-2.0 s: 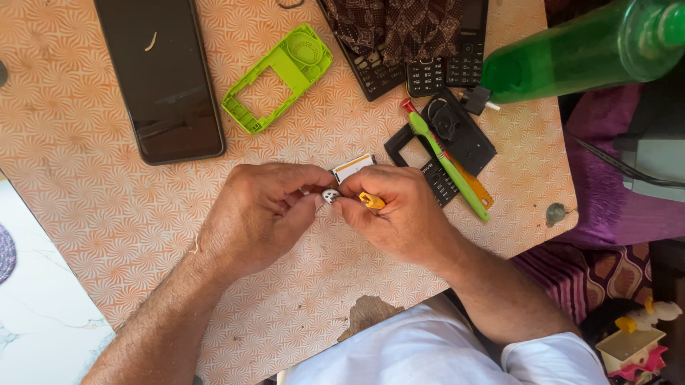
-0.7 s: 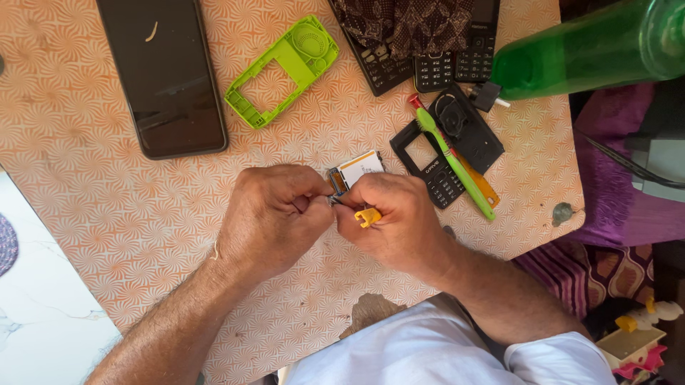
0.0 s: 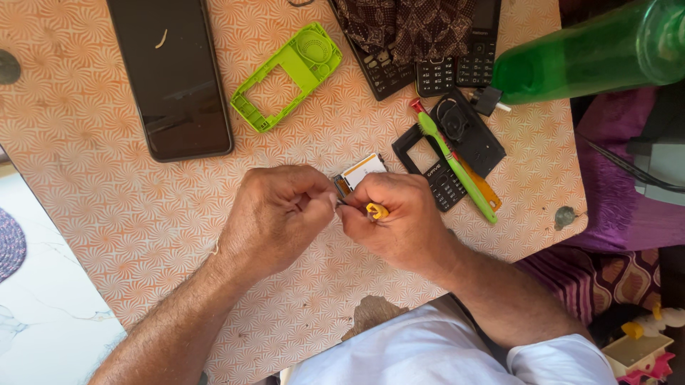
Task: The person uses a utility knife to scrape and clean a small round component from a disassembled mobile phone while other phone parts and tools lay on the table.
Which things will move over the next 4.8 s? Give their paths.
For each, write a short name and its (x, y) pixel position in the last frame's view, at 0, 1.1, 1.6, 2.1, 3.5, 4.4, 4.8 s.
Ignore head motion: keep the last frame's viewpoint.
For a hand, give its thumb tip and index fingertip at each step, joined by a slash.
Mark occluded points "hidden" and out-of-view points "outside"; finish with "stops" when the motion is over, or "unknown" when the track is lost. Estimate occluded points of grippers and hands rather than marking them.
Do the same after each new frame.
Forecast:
yellow utility knife: (376, 211) (374, 217) (383, 208) (399, 192) (374, 269) (364, 257) (364, 257)
left hand: (326, 198)/(331, 201) (330, 202)/(317, 211) (326, 198)/(320, 196) (319, 205)/(309, 206) (314, 195)/(320, 185) stops
right hand: (343, 212)/(360, 211) (344, 212)/(357, 210) (346, 214)/(354, 212) (351, 204)/(354, 205) (365, 292)/(381, 277) (340, 209)/(342, 186) (342, 196)/(345, 186)

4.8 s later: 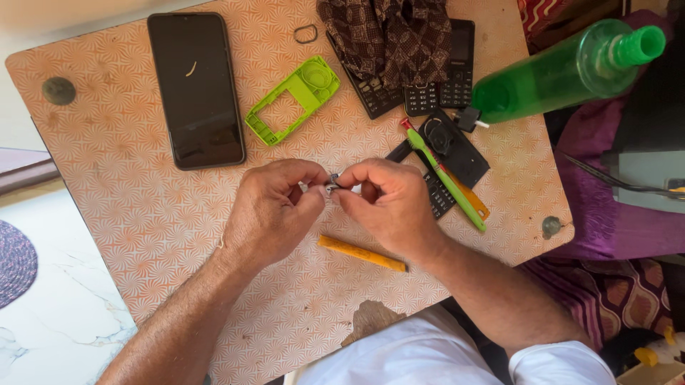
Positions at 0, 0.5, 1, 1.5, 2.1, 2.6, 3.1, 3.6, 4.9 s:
yellow utility knife: (362, 253) (362, 253) (362, 253) (362, 253) (362, 253) (362, 253) (360, 247) (362, 237) (394, 210)
left hand: (317, 193)/(320, 181) (315, 195)/(320, 189) (314, 198)/(321, 202) (313, 197)/(320, 201) (313, 198)/(320, 201) (326, 206)/(336, 176) (315, 195)/(323, 175) (313, 197)/(321, 177) (321, 204)/(330, 187)
right hand: (338, 194)/(340, 184) (329, 202)/(336, 191) (331, 202)/(334, 188) (326, 208)/(332, 195) (328, 208)/(331, 197) (340, 194)/(338, 188) (372, 254)/(366, 229) (379, 249)/(369, 232) (376, 213)/(378, 198)

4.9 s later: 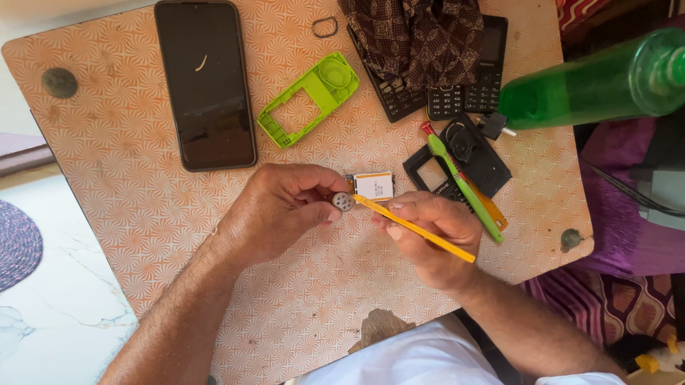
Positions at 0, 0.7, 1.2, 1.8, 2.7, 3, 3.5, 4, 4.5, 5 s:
yellow utility knife: (414, 228) (407, 216) (407, 209) (405, 210) (404, 210) (403, 210) (406, 207) (401, 208) stops
right hand: (394, 228)/(397, 213) (385, 219)/(385, 201) (387, 216)/(386, 199) (385, 215)/(384, 201) (382, 214)/(379, 201) (382, 213)/(377, 201) (388, 212)/(385, 201) (380, 214)/(377, 202) (386, 212)/(382, 199) (380, 214)/(376, 202)

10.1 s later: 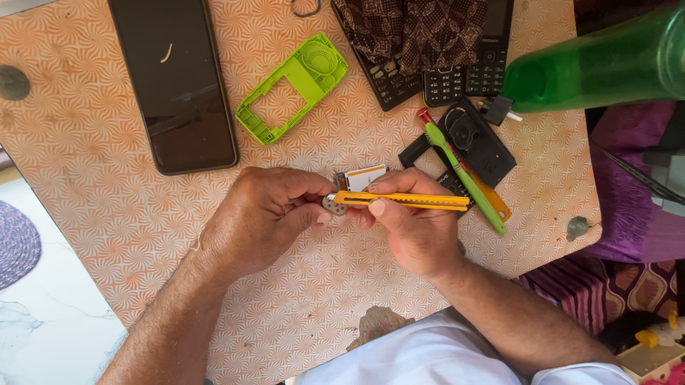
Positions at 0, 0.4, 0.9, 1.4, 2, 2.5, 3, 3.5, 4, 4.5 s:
yellow utility knife: (401, 200) (398, 207) (396, 205) (398, 205) (398, 205) (398, 208) (401, 203) (418, 210) (426, 215) (418, 200)
right hand: (379, 207)/(377, 193) (377, 211)/(375, 200) (375, 211)/(372, 199) (377, 212)/(373, 200) (375, 211)/(372, 199) (374, 214)/(373, 203) (381, 209)/(378, 200) (387, 209)/(388, 200) (392, 217)/(392, 206) (395, 205)/(393, 192)

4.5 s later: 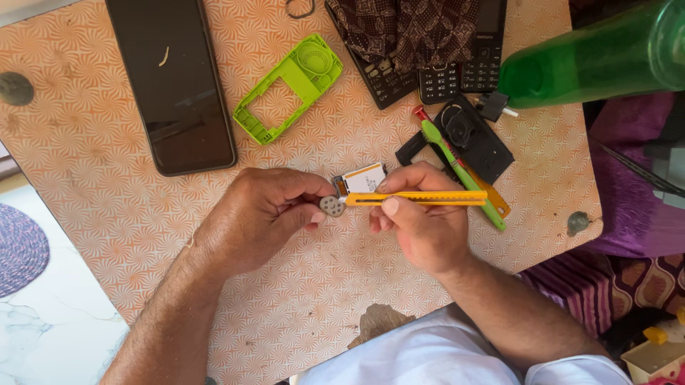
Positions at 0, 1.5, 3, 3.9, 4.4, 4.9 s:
yellow utility knife: (415, 198) (391, 223) (411, 215) (398, 210) stops
left hand: (316, 212)/(330, 195) (317, 229)/(332, 206) stops
right hand: (392, 203)/(391, 190) (354, 222)/(362, 200) (400, 217)/(388, 204) (383, 215)/(379, 206) stops

